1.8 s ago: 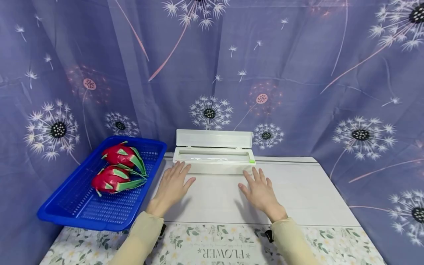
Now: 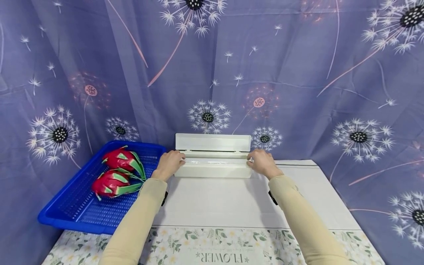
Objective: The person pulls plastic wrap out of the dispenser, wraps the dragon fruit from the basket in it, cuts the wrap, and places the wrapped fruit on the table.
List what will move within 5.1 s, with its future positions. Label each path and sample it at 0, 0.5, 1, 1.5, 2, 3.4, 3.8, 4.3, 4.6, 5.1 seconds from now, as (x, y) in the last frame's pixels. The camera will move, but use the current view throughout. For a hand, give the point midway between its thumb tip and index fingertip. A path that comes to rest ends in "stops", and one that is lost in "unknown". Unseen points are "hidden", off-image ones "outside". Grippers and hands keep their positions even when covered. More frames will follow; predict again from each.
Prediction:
clear plastic wrap sheet: (215, 160) (215, 160) (215, 159) (213, 157) (214, 155) (215, 149) (215, 148) (215, 146) (215, 144) (216, 141)
left hand: (187, 161) (187, 159) (185, 159) (184, 156) (183, 153) (183, 140) (182, 135) (180, 130) (180, 128) (179, 118)
right hand: (250, 161) (248, 164) (249, 160) (249, 155) (250, 152) (254, 140) (257, 136) (260, 132) (261, 128) (266, 120)

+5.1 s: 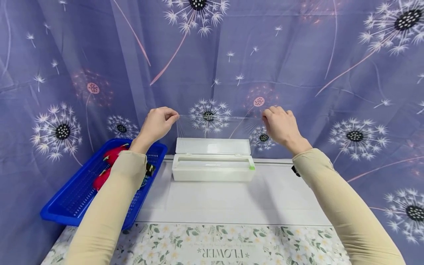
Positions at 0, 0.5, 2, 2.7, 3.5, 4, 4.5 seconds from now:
clear plastic wrap sheet: (217, 139) (218, 138) (219, 130) (219, 128) (220, 123) (221, 120) (220, 119)
left hand: (181, 117) (181, 112) (177, 97) (173, 93) (172, 83) (171, 75) (169, 77)
right hand: (266, 119) (268, 115) (277, 100) (279, 96) (284, 86) (288, 79) (292, 81)

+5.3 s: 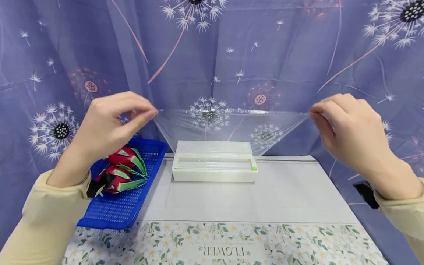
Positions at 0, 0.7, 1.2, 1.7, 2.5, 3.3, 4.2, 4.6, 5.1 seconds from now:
clear plastic wrap sheet: (224, 134) (222, 191) (216, 214) (213, 216) stops
left hand: (158, 114) (160, 217) (161, 253) outside (171, 254) (169, 252) (179, 228) (182, 218) (154, 187)
right hand: (316, 112) (301, 209) (278, 254) outside (258, 259) (259, 249) (252, 203) (246, 204) (248, 205)

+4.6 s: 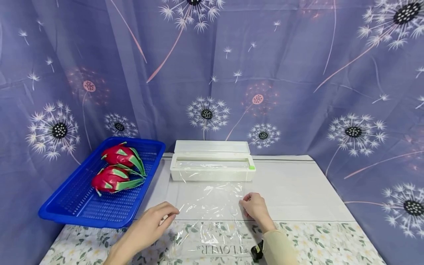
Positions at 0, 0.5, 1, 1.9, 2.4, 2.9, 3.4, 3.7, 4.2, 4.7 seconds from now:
red dragon fruit with green leaves: (114, 180) (114, 180) (114, 180) (114, 181) (113, 185) (113, 185) (113, 185) (111, 186) (112, 184) (135, 160)
left hand: (180, 216) (152, 186) (128, 153) (126, 169) (125, 177) (124, 176) (125, 177) (122, 181) (124, 177) (140, 156)

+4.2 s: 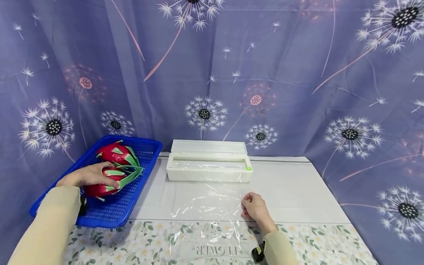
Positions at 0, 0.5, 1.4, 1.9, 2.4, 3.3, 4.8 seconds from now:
red dragon fruit with green leaves: (107, 183) (130, 159) (204, 197) (208, 204) stops
left hand: (119, 176) (136, 155) (212, 193) (216, 203) (214, 202) (217, 194) (185, 222)
right hand: (246, 202) (245, 202) (245, 203) (245, 203) (244, 203) (244, 203) (246, 231)

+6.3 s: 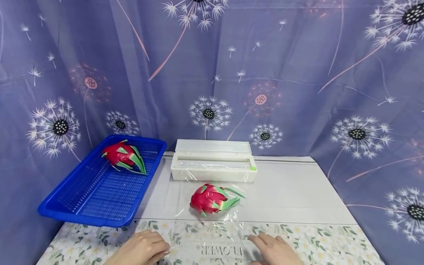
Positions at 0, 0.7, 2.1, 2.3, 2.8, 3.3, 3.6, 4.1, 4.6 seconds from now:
red dragon fruit with green leaves: (212, 199) (212, 199) (213, 209) (213, 211) (213, 210) (212, 210) (212, 210) (214, 207) (215, 204)
clear plastic wrap sheet: (209, 219) (212, 217) (214, 204) (214, 201) (215, 200) (214, 202) (212, 202) (211, 202) (215, 198)
left hand: (171, 254) (169, 252) (175, 199) (180, 192) (184, 188) (180, 191) (177, 193) (170, 205) (177, 188)
right hand: (252, 252) (256, 251) (259, 208) (254, 204) (252, 201) (245, 213) (247, 215) (256, 216) (255, 203)

